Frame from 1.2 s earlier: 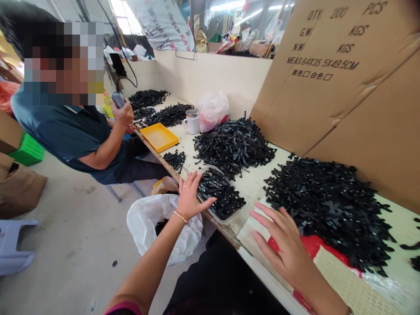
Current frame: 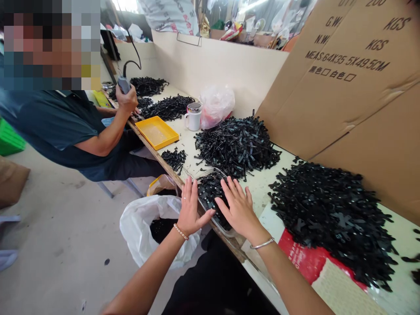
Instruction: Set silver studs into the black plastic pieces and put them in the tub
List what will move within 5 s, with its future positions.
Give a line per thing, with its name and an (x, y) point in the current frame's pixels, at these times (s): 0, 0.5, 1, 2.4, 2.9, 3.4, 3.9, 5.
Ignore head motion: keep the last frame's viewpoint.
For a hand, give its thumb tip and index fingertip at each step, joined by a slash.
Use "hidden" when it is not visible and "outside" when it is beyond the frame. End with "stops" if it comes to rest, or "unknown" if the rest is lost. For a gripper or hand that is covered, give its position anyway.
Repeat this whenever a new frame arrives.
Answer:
black plastic T-shaped piece: hidden hidden hidden hidden hidden hidden (288, 219) outside
left hand: (214, 210)/(197, 181) (210, 215)/(201, 185) (206, 216)/(201, 186) (230, 189)/(228, 172) (256, 176)/(252, 176) (249, 176)/(248, 170) (301, 225)/(291, 218) outside
right hand: (219, 198)/(222, 178) (214, 212)/(203, 197) (206, 220)/(199, 202) (298, 236)/(295, 212) outside outside/(417, 273) outside outside

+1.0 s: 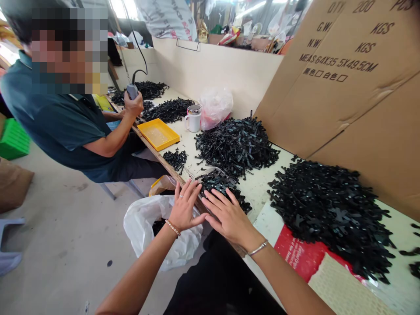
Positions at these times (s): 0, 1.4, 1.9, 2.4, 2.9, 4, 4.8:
black plastic T-shaped piece: hidden hidden hidden hidden (286, 213) outside outside
left hand: (208, 213)/(202, 184) (230, 186)/(228, 169) (255, 174)/(251, 174) (249, 174)/(248, 168) (298, 218)/(288, 212) outside outside
right hand: (207, 216)/(201, 199) (296, 228)/(292, 206) outside outside/(416, 266) outside outside outside

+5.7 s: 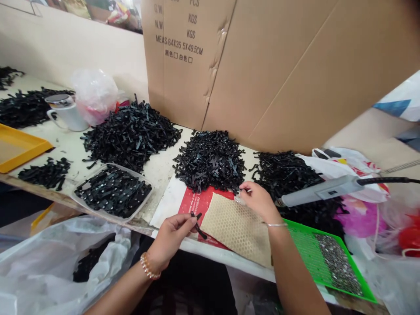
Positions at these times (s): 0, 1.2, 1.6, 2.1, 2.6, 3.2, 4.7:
black plastic T-shaped piece: (196, 220) (215, 263) (221, 273) (220, 268) (222, 265) (218, 251) (232, 234)
left hand: (200, 218)/(199, 226) (218, 258)/(218, 259) (229, 271)/(227, 279) (228, 273)/(223, 282) (228, 269)/(223, 278) (224, 260)/(220, 266) (239, 233)/(231, 233)
right hand: (241, 192)/(238, 190) (231, 246)/(225, 232) (231, 241)/(225, 229) (227, 240)/(221, 229) (224, 238)/(217, 229) (221, 248)/(217, 226) (284, 250)/(297, 241)

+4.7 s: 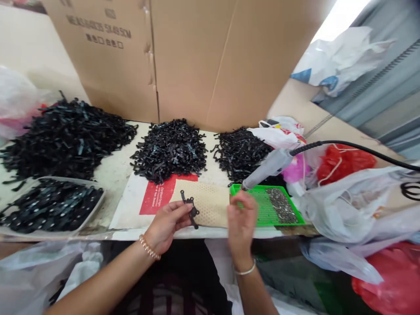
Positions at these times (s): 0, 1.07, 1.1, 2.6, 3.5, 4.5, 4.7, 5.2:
grey electric screwdriver: (268, 168) (268, 159) (267, 159) (281, 186) (279, 186) (281, 176) stops
black plastic T-shaped piece: (190, 209) (227, 200) (227, 200) (231, 202) stops
left hand: (195, 205)/(190, 209) (236, 200)/(227, 199) (236, 200)/(227, 199) (238, 201)/(232, 201) stops
right hand: (230, 206)/(238, 196) (251, 168)/(263, 154) (248, 164)/(258, 151) (261, 184)/(258, 183) (259, 185)/(257, 186) (266, 170)/(260, 171) (265, 171)/(259, 171) (263, 173)/(259, 172)

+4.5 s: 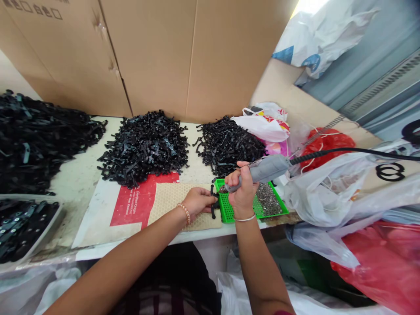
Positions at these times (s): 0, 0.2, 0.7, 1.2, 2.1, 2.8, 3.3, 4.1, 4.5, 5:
grey electric screwdriver: (261, 171) (260, 171) (260, 173) (244, 168) (271, 189) (269, 188) (271, 188) (263, 183) stops
right hand: (244, 165)/(240, 166) (244, 166)/(239, 166) (242, 169)/(239, 167) (226, 169)/(225, 171) (254, 184)/(252, 182) (252, 184)/(250, 182) (255, 183)/(254, 181) (245, 178)/(240, 177) stops

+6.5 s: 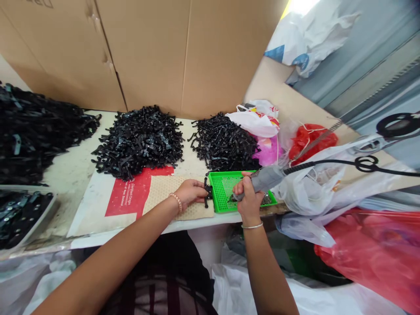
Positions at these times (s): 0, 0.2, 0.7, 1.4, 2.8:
grey electric screwdriver: (262, 181) (260, 180) (258, 179) (275, 175) (248, 167)
right hand: (245, 177)/(244, 176) (244, 176)/(243, 175) (242, 176)/(241, 175) (258, 168)/(251, 166) (232, 163)/(230, 163)

